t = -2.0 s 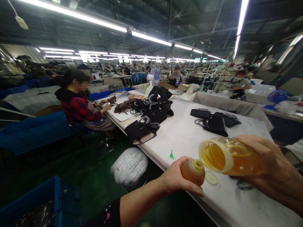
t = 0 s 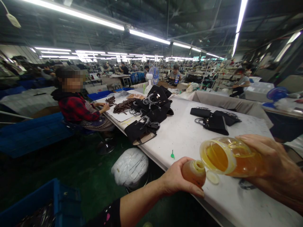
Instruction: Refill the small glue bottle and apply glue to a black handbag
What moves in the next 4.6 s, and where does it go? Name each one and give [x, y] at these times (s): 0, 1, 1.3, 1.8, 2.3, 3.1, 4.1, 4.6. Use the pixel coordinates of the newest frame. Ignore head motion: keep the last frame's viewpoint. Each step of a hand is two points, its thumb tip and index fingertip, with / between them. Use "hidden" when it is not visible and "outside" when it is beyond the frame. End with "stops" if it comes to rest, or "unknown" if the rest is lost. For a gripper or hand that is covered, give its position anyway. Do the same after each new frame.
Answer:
small amber glue squeeze bottle: [194, 173] [193, 171] [194, 170] [192, 168] [192, 169] [210, 191] [187, 181] [196, 187]
clear wide-mouth jar of amber glue: [232, 157] [231, 155] [230, 154] [227, 154] [227, 155] [221, 152] outside [295, 220]
left hand: [204, 206]/[196, 167] [203, 202]/[196, 165] [203, 200]/[197, 164] [200, 196]/[195, 161] [199, 197]/[198, 161] outside/[219, 185] [200, 205]/[185, 169] [214, 213]/[192, 173]
right hand: [234, 163]/[240, 139] [232, 161]/[238, 138] [233, 160]/[239, 137] [231, 158]/[235, 137] [234, 159]/[236, 137] [224, 159]/[234, 140] [274, 211]/outside [271, 208]/[291, 211]

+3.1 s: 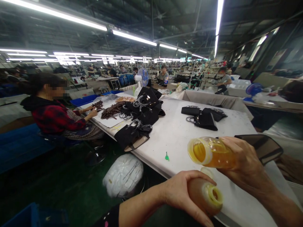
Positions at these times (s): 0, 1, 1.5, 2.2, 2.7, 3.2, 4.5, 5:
small amber glue squeeze bottle: [205, 196] [182, 188] [191, 194] [161, 170] [144, 144] [151, 143] [156, 138] [157, 137]
clear wide-mouth jar of amber glue: [212, 153] [294, 215] [281, 206] hidden hidden hidden hidden hidden
green nozzle cap: [167, 157] [167, 157] [167, 157] [167, 157] [167, 158] [164, 136] [158, 128] [158, 127]
left hand: outside/[214, 188] [196, 215]/[179, 174] [211, 221]/[186, 178] [171, 186]/[160, 162] [149, 150]/[145, 140] [155, 150]/[152, 140] [161, 143]/[160, 135] [161, 142]/[160, 135]
right hand: [216, 159]/[223, 139] [264, 201]/[298, 210] [262, 198]/[277, 198] [187, 171]/[188, 167] [165, 157]/[168, 157] [162, 138]/[162, 138] [158, 130]/[156, 128] [158, 129]/[157, 128]

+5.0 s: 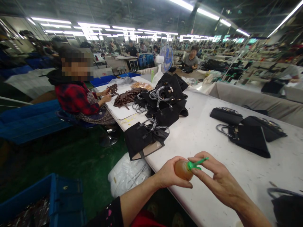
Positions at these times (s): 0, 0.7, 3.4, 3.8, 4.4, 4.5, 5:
small amber glue squeeze bottle: [183, 170] [185, 168] hidden outside outside outside outside
green nozzle cap: [193, 165] [196, 163] hidden outside hidden hidden outside
left hand: [193, 191]/[188, 165] [193, 190]/[189, 156] unknown

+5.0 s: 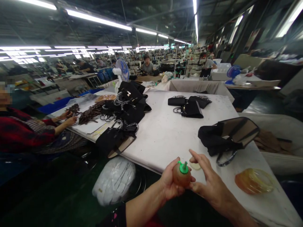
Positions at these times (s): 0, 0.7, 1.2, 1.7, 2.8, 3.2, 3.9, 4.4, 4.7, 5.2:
small amber glue squeeze bottle: [181, 176] [181, 181] [181, 179] [180, 173] [177, 165] [180, 174] [180, 168] [181, 171] [180, 166] [178, 175]
green nozzle cap: [184, 168] [186, 174] [184, 170] [185, 165] [182, 159] [183, 167] [183, 158] [183, 162] [184, 157] [182, 168]
left hand: [177, 158]/[189, 171] [181, 164]/[193, 180] [181, 162]/[191, 177] [177, 157]/[188, 169] [174, 153]/[184, 160] [184, 160]/[191, 175] [177, 155]/[186, 164] [181, 158]/[190, 168] [175, 154]/[185, 161] [183, 162]/[188, 177]
right hand: [188, 177]/[188, 156] [187, 177]/[181, 176] [188, 180]/[180, 165] [185, 169]/[185, 163] [183, 164]/[186, 148] [185, 168]/[177, 162] [185, 163]/[185, 156] [185, 164]/[179, 160] [182, 161]/[184, 158] [185, 171]/[177, 169]

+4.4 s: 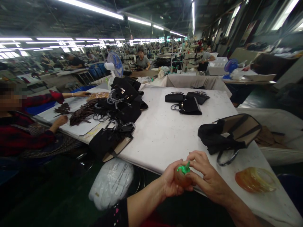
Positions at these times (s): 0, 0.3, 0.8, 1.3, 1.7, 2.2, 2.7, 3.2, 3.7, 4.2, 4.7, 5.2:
small amber glue squeeze bottle: [182, 177] [181, 171] [180, 182] [179, 171] [179, 174] [178, 171] [177, 166] [178, 167] [179, 167] [179, 163] [175, 162] [179, 171]
green nozzle cap: [185, 169] [186, 162] [185, 177] [183, 162] [183, 165] [181, 163] [182, 157] [180, 159] [183, 161] [185, 157] [180, 158] [182, 166]
left hand: [182, 161]/[192, 173] [175, 157]/[186, 165] [184, 166]/[191, 184] [175, 157]/[185, 167] [176, 159]/[188, 172] [175, 156]/[187, 168] [172, 153]/[181, 160] [174, 153]/[184, 162] [174, 153]/[184, 161] [172, 152]/[183, 157] [172, 150]/[182, 158] [181, 158]/[189, 171]
right hand: [188, 171]/[181, 167] [184, 167]/[186, 163] [188, 180]/[179, 178] [183, 165]/[182, 163] [188, 172]/[184, 156] [185, 166]/[182, 164] [184, 160]/[182, 157] [184, 165]/[182, 154] [184, 163]/[184, 162] [186, 160]/[187, 160] [187, 164]/[186, 148] [185, 169]/[180, 164]

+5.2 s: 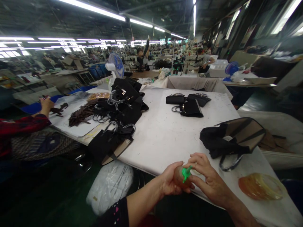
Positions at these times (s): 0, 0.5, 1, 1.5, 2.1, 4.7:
small amber glue squeeze bottle: [182, 177] [181, 175] [173, 171] [158, 150] [155, 146] [167, 151]
green nozzle cap: [186, 173] [185, 169] [174, 165] [158, 147] [156, 145] [164, 147]
round pale jar lid: [197, 168] [197, 168] [197, 168] [197, 168] [197, 168] outside
left hand: [183, 163]/[192, 178] [179, 162]/[188, 172] [172, 160]/[180, 169] [159, 146]/[163, 149] [153, 154]/[154, 146] [254, 223]/[230, 177]
right hand: [189, 176]/[184, 171] [188, 172]/[185, 168] [180, 169]/[177, 165] [163, 153]/[161, 149] [157, 151]/[157, 146] outside

